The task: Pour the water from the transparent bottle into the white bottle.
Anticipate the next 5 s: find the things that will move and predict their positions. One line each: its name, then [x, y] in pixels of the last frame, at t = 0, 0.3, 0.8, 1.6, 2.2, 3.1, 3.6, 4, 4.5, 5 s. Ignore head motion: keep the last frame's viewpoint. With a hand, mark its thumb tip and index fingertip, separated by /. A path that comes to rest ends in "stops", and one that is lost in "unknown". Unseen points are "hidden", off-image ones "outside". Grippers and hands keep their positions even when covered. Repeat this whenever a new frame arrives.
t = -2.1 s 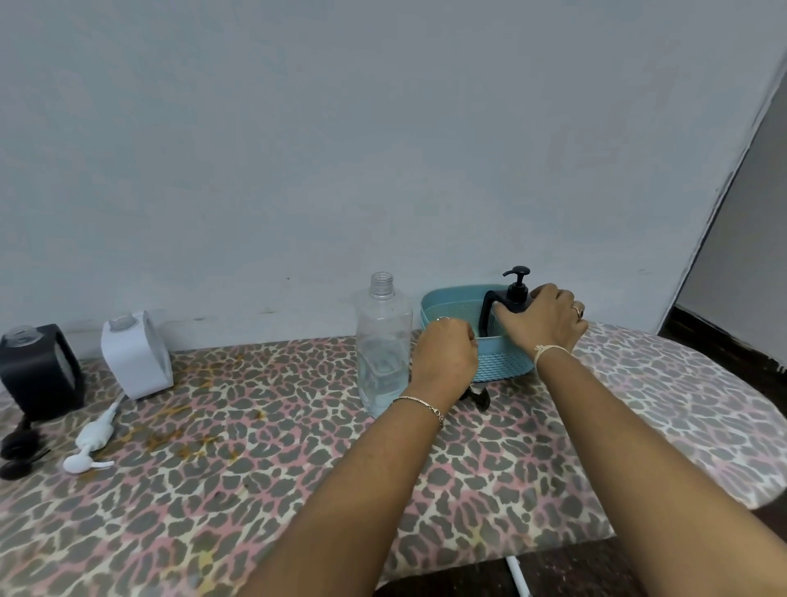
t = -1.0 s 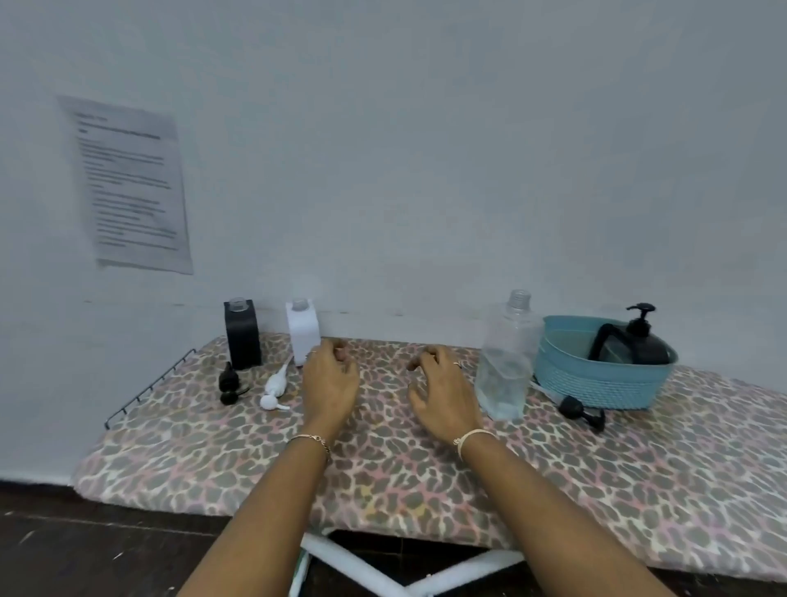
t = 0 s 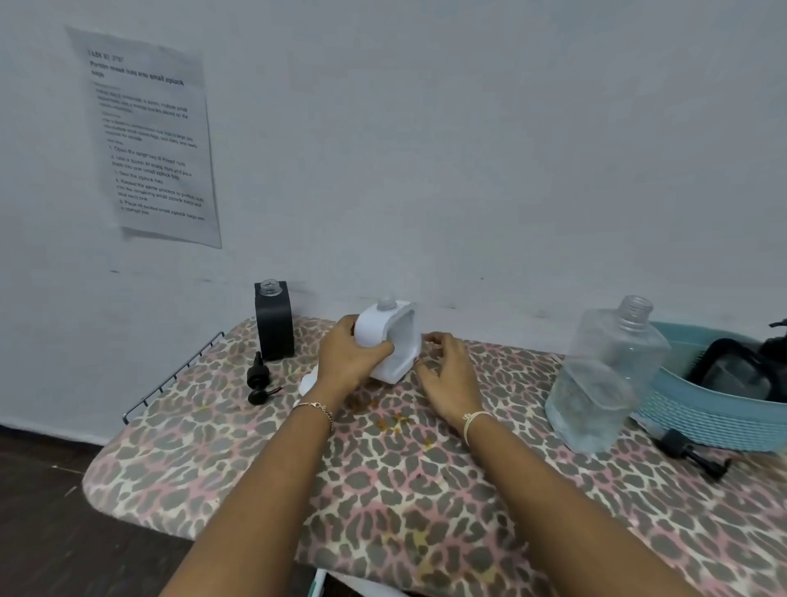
white square dispenser bottle: [389, 341] [444, 363] [477, 384] [470, 377] [453, 372] stops
large transparent bottle: [606, 375] [606, 375] [606, 375] [607, 371] [537, 360] [546, 350] [548, 346] stops
left hand: [391, 343]/[369, 321] [443, 374]/[421, 342] [482, 401]/[452, 357] [486, 384]/[455, 350] [469, 377]/[433, 334] [468, 377]/[433, 334] [468, 385]/[429, 332] [468, 401]/[430, 334] [466, 402]/[431, 332] [463, 407]/[436, 336]
right hand: [416, 357]/[427, 335] [432, 396]/[487, 339] [499, 425]/[525, 364] [564, 374]/[632, 355] [547, 388]/[542, 323] [565, 375]/[534, 311] [563, 364]/[531, 306] [564, 364]/[532, 306] [561, 363]/[530, 303] [556, 356]/[530, 302]

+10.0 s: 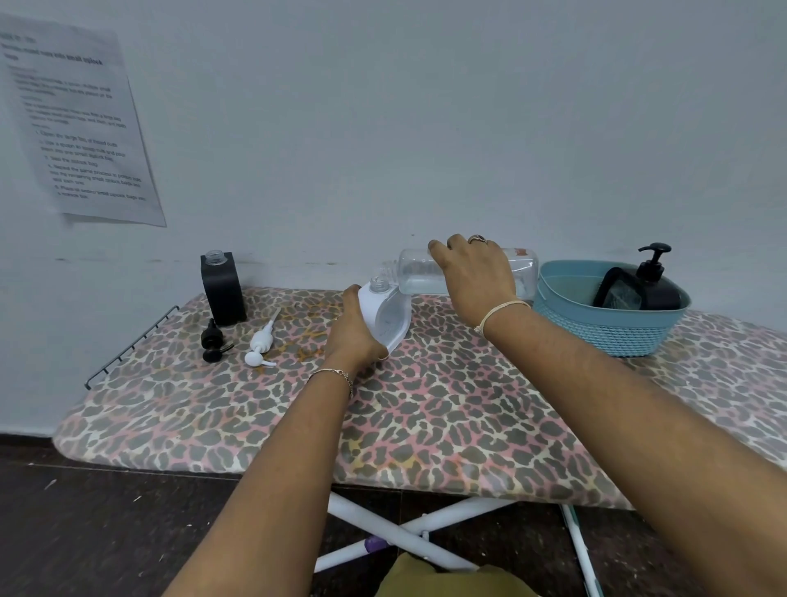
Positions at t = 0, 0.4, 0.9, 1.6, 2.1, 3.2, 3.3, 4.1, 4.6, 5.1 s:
large transparent bottle: [459, 272] [458, 271] [457, 272] [457, 271] [458, 274] [458, 278] [458, 276] [458, 272] [459, 276] [456, 291]
right hand: [465, 281]/[440, 246] [465, 283]/[440, 247] [466, 280]/[441, 247] [465, 280]/[440, 245] [465, 283]/[442, 248] [468, 288]/[442, 248] [468, 283]/[441, 246] [466, 288]/[439, 242] [468, 287]/[442, 247] [455, 308]/[459, 264]

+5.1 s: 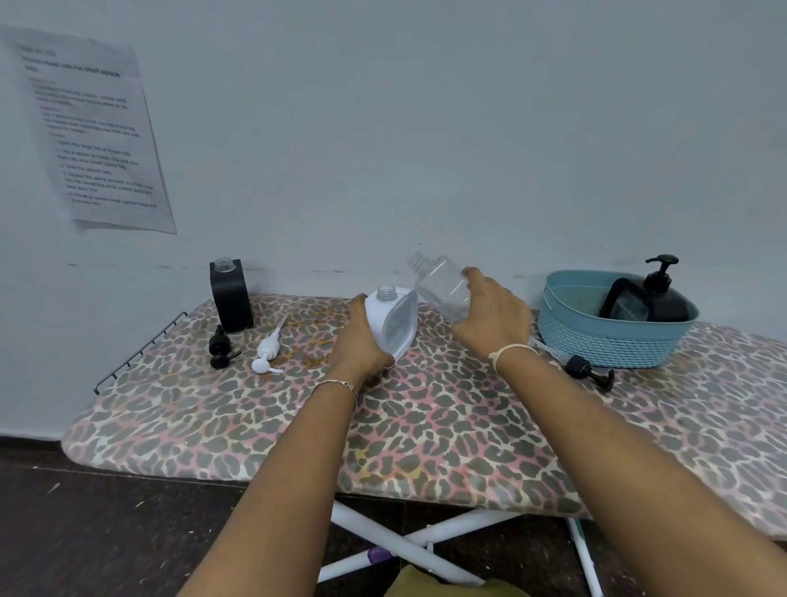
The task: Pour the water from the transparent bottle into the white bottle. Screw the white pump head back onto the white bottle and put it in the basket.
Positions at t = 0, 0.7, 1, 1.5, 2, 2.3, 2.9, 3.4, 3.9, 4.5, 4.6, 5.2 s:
white square dispenser bottle: [392, 322] [391, 322] [391, 321] [386, 325] [386, 325] [386, 325] [385, 326] [385, 326] [387, 326] [391, 326] [390, 326] [400, 349]
white pump head: [267, 351] [267, 351] [267, 351] [267, 351] [268, 345] [283, 325] [311, 241] [347, 220] [387, 274] [385, 280] [384, 280] [407, 297]
large transparent bottle: [462, 300] [486, 304] stops
left hand: [395, 359]/[369, 299] [395, 360]/[369, 300] [398, 358]/[367, 294] [373, 341]/[329, 311] [276, 353]/[249, 350] [288, 333]/[268, 327] [309, 235]/[305, 235] [347, 209]/[343, 205] [395, 266]/[386, 263] [406, 316]/[382, 306] [393, 327]/[376, 305] [414, 350]/[397, 318]
right hand: [461, 318]/[466, 274] [459, 309]/[502, 292] [457, 316]/[519, 295] [401, 349]/[450, 306] [349, 367]/[407, 328] [351, 368]/[406, 329] [356, 364]/[409, 329] [358, 363]/[408, 329] [361, 361]/[408, 330] [388, 367]/[410, 331] [400, 361]/[413, 328] [403, 310]/[418, 281]

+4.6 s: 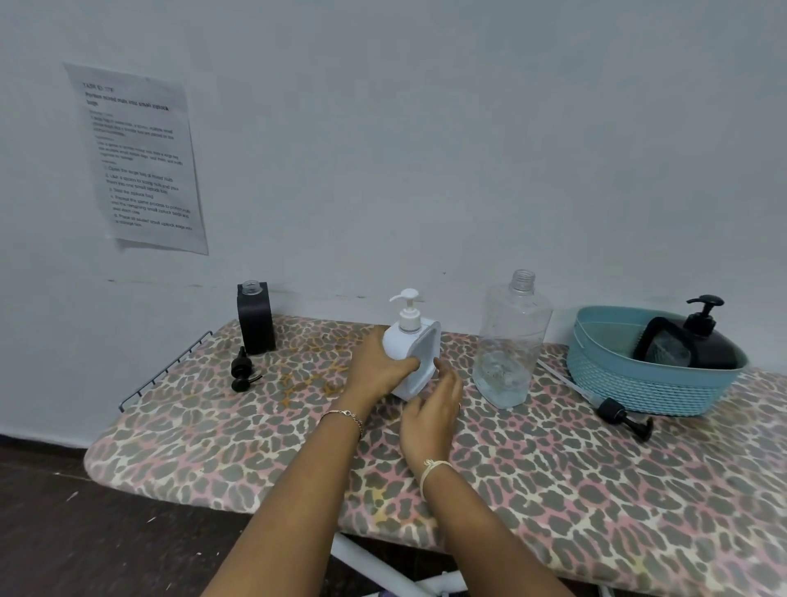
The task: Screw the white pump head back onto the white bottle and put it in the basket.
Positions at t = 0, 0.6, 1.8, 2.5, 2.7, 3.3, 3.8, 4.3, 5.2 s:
white square dispenser bottle: [412, 357] [422, 383] stops
white pump head: [408, 310] [431, 331] stops
left hand: [416, 359]/[398, 335] [437, 385]/[421, 351] [439, 372]/[430, 341] [439, 370]/[433, 344] [437, 372]/[431, 347] [441, 374]/[434, 347] [440, 373]/[431, 346] [440, 375]/[430, 348] [435, 385]/[422, 351]
right hand: [421, 394]/[437, 360] [427, 344]/[444, 314] [424, 337]/[424, 321] [425, 339]/[426, 324] [417, 343]/[430, 330] [419, 345]/[433, 331] [421, 342]/[428, 329] [419, 334]/[437, 325] [421, 347]/[435, 341]

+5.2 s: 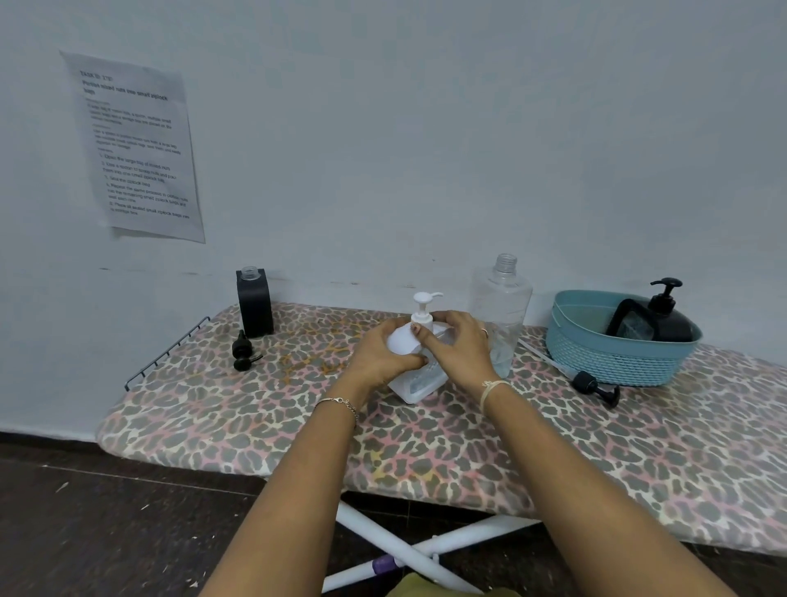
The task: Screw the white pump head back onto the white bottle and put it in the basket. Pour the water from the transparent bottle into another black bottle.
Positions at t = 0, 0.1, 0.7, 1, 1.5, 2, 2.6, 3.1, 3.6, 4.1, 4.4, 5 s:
white square dispenser bottle: [418, 362] [419, 361] [480, 376] [557, 349] [620, 292] [613, 314] [595, 322] [596, 320] [605, 315] stops
white pump head: [423, 310] [423, 312] [495, 322] [574, 287] [655, 233] [637, 270] [623, 290] [627, 291] [628, 290] [628, 290] [628, 290] hidden
left hand: [426, 359]/[415, 329] [424, 359]/[410, 328] [483, 376]/[476, 335] [554, 340]/[529, 304] [613, 338]/[574, 300] [588, 346]/[572, 306] [584, 355]/[573, 310] [585, 361]/[571, 307] [568, 343]/[557, 314] [418, 352]/[411, 332] [334, 359]/[319, 336] [282, 299]/[225, 282]
right hand: [414, 325]/[426, 320] [417, 335]/[428, 319] [488, 369]/[489, 333] [565, 333]/[575, 305] [634, 267]/[661, 250] [618, 295]/[649, 292] [608, 308]/[638, 304] [612, 300]/[641, 316] [603, 325]/[618, 317] [439, 350]/[445, 339] [362, 369]/[371, 346] [339, 336]/[342, 313]

